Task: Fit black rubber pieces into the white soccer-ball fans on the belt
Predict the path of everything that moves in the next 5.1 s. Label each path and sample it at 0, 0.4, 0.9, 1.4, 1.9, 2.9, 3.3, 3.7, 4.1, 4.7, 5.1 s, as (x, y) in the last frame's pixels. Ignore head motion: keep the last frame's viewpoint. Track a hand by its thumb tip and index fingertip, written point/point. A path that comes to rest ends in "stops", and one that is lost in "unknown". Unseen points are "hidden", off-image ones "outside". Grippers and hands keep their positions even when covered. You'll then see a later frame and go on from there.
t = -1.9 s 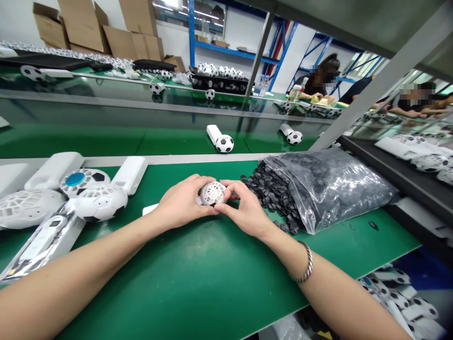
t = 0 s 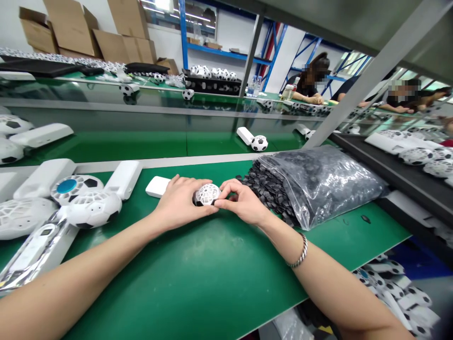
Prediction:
black rubber piece: (214, 202) (215, 206) (209, 209) (199, 210) hidden hidden hidden hidden hidden hidden hidden
black rubber piece: hidden hidden hidden (224, 203) (216, 199) (207, 209) (204, 207) (200, 207) (197, 207) hidden hidden
black rubber piece: hidden hidden hidden hidden hidden hidden hidden hidden (218, 197) (211, 204) (210, 203)
left hand: (217, 208)/(212, 184) (219, 210)/(215, 186) (217, 216)/(218, 189) (205, 218)/(220, 196) (199, 205)/(207, 186) (210, 218)/(217, 196) (206, 212)/(210, 186) (203, 216)/(212, 188) (200, 217)/(212, 190) (203, 214)/(212, 190) (213, 207)/(213, 191)
right hand: (216, 203)/(221, 202) (223, 189)/(227, 189) (234, 190)/(233, 191) (233, 196)/(230, 197) (219, 205)/(216, 200) (208, 212)/(214, 210) (220, 200)/(220, 196) (223, 202)/(220, 201) (223, 198)/(218, 197) (222, 203)/(209, 209) (213, 202)/(215, 197)

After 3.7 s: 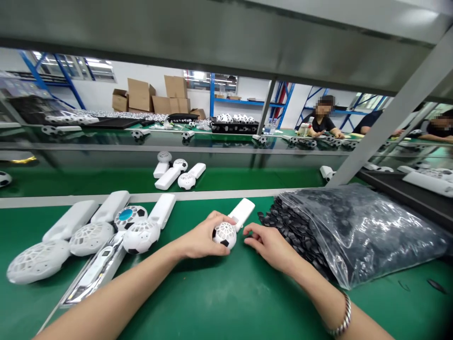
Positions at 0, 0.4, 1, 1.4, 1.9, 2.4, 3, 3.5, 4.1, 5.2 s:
white soccer-ball handheld fan: (229, 228) (231, 232) (233, 233) (233, 231) (223, 197) (196, 167) stops
white soccer-ball handheld fan: (191, 177) (191, 177) (191, 177) (191, 177) (191, 177) (240, 170) (280, 172) (275, 216) (214, 210) (234, 233)
white soccer-ball handheld fan: (163, 164) (163, 164) (163, 164) (163, 164) (163, 164) (163, 164) (219, 165) (186, 203) (160, 216) (160, 216)
black rubber piece: hidden (243, 235) (236, 241) (235, 240) hidden hidden hidden hidden hidden hidden
left hand: (228, 253)/(236, 225) (225, 254)/(237, 226) (228, 251)/(236, 227) (237, 245)/(237, 227) (215, 207)/(217, 194) (194, 174)/(203, 161) (207, 186)/(214, 188) (181, 245)/(190, 234) (222, 217)/(207, 210) (235, 246)/(233, 220)
right hand: (246, 240)/(244, 239) (247, 237)/(242, 234) (247, 242)/(234, 246) (237, 239)/(239, 234) (240, 204)/(241, 192) (232, 189)/(233, 173) (268, 194)/(269, 179) (263, 238)/(259, 208) (259, 237)/(254, 214) (264, 226)/(258, 219)

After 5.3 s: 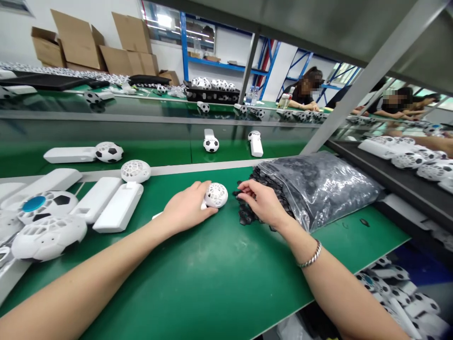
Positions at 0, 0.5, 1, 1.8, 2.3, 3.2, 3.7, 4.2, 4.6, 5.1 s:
white soccer-ball handheld fan: (210, 197) (212, 199) (213, 198) (214, 199) (212, 198) (214, 197) (215, 197) (216, 197) (218, 194) (196, 195)
black rubber piece: (236, 194) (228, 200) (219, 208) (211, 208) (207, 207) (206, 206) hidden hidden hidden hidden
black rubber piece: hidden hidden hidden (236, 197) (230, 198) (222, 207) (215, 213) (206, 212) hidden hidden
left hand: (216, 209)/(212, 184) (223, 213)/(221, 184) (225, 214)/(221, 192) (203, 201)/(223, 187) (202, 200)/(225, 189) (225, 213)/(223, 193) (222, 218)/(223, 194) (219, 221)/(226, 199) (222, 216)/(225, 200) (219, 228)/(219, 196)
right hand: (240, 194)/(236, 190) (221, 211)/(213, 209) (220, 210)/(220, 189) (237, 199)/(237, 197) (235, 199)/(229, 199) (227, 200)/(223, 187) (237, 196)/(234, 196) (228, 210)/(227, 210) (226, 197)/(227, 194) (246, 190)/(238, 190)

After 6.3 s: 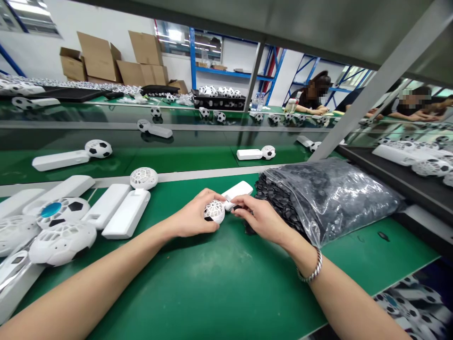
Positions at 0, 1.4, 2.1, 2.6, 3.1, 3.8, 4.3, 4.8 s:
white soccer-ball handheld fan: (220, 208) (230, 193) (314, 144) stops
white soccer-ball handheld fan: (133, 202) (133, 202) (133, 202) (195, 203) (215, 203) (223, 205) (222, 207) (217, 204)
black rubber piece: (232, 209) (221, 203) hidden hidden hidden hidden hidden hidden
black rubber piece: hidden hidden hidden (250, 197) (231, 212) (229, 213) (228, 214) (214, 210)
left hand: (216, 224)/(227, 203) (229, 189)/(224, 181) (196, 172)/(190, 146) (199, 214)/(203, 187) (230, 216)/(222, 184) (232, 217)/(227, 187) (230, 217)/(229, 193) (208, 207)/(229, 192)
right hand: (238, 210)/(232, 205) (231, 200)/(233, 203) (263, 202)/(267, 194) (256, 199)/(251, 196) (235, 211)/(234, 210) (230, 213)/(229, 195) (243, 195)/(239, 187) (247, 203)/(245, 201)

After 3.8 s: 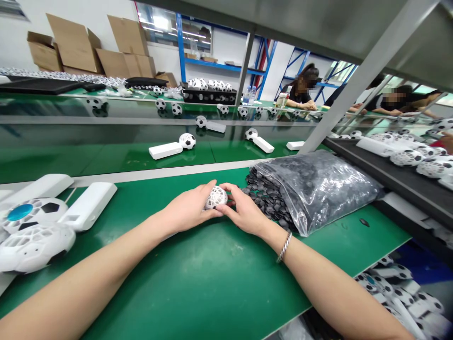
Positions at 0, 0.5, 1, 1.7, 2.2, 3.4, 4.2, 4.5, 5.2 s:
black rubber piece: (218, 208) (217, 209) (204, 206) (201, 205) (202, 204) (200, 204) hidden hidden hidden
black rubber piece: hidden hidden hidden (226, 199) hidden (215, 207) (212, 209) (207, 211) (202, 207)
left hand: (222, 212)/(217, 181) (220, 211)/(219, 188) (197, 202)/(219, 187) (207, 214)/(220, 187) (222, 216)/(218, 188) (218, 216)/(219, 191) (219, 219)/(216, 192) (218, 221)/(220, 195) (220, 215)/(223, 194)
right hand: (219, 207)/(218, 190) (233, 189)/(229, 181) (237, 197)/(236, 195) (232, 202)/(225, 203) (216, 206)/(210, 205) (215, 210)/(215, 192) (233, 187)/(234, 183) (236, 185)/(233, 185) (216, 207)/(221, 206)

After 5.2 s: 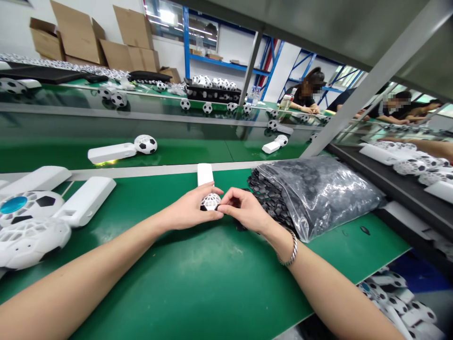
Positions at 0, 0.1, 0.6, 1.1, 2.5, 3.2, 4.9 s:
white soccer-ball handheld fan: (209, 196) (209, 197) (210, 197) (212, 193) (212, 201) (214, 198) (176, 144)
black rubber piece: (218, 207) (216, 207) (214, 209) (207, 206) hidden hidden hidden
black rubber piece: hidden hidden hidden hidden (226, 196) (214, 209) hidden
left hand: (221, 216)/(224, 195) (220, 214)/(224, 196) (218, 215)/(224, 199) (209, 214)/(219, 190) (204, 216)/(219, 195) (215, 215)/(219, 196) (91, 134)/(86, 127)
right hand: (218, 208)/(222, 207) (217, 208)/(223, 207) (216, 203)/(224, 203) (236, 203)/(236, 200) (233, 196)/(224, 193) (216, 211)/(217, 209) (254, 194)/(256, 188)

